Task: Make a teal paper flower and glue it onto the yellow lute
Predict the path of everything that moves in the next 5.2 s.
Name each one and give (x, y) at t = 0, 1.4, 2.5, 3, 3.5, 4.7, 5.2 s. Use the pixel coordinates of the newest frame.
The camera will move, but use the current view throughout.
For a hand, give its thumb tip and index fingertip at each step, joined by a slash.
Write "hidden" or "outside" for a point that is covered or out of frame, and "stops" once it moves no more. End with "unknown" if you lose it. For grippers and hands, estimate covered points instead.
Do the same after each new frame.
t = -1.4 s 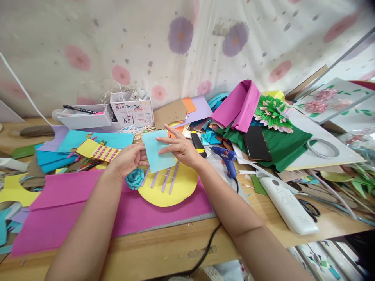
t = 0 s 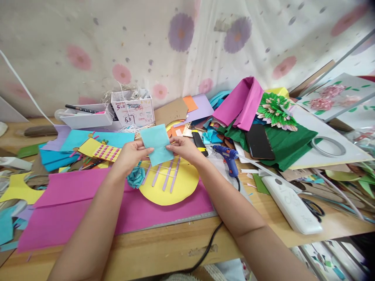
light teal paper sheet: (157, 144) (157, 146) (123, 132) (133, 134) (132, 133) (135, 131) (135, 132)
white-handled scissors: hidden hidden hidden hidden (196, 137) (168, 153) (168, 153)
left hand: (160, 151)/(156, 146) (159, 151)/(158, 151) (127, 136)/(126, 133) (137, 138)/(135, 135) (135, 137)/(134, 134) (138, 134)/(137, 132) (140, 134)/(138, 132)
right hand: (165, 147)/(168, 146) (163, 149)/(167, 148) (196, 154)/(193, 152) (194, 157)/(192, 154) (201, 143)/(203, 137) (162, 160)/(172, 162) (162, 160)/(170, 162)

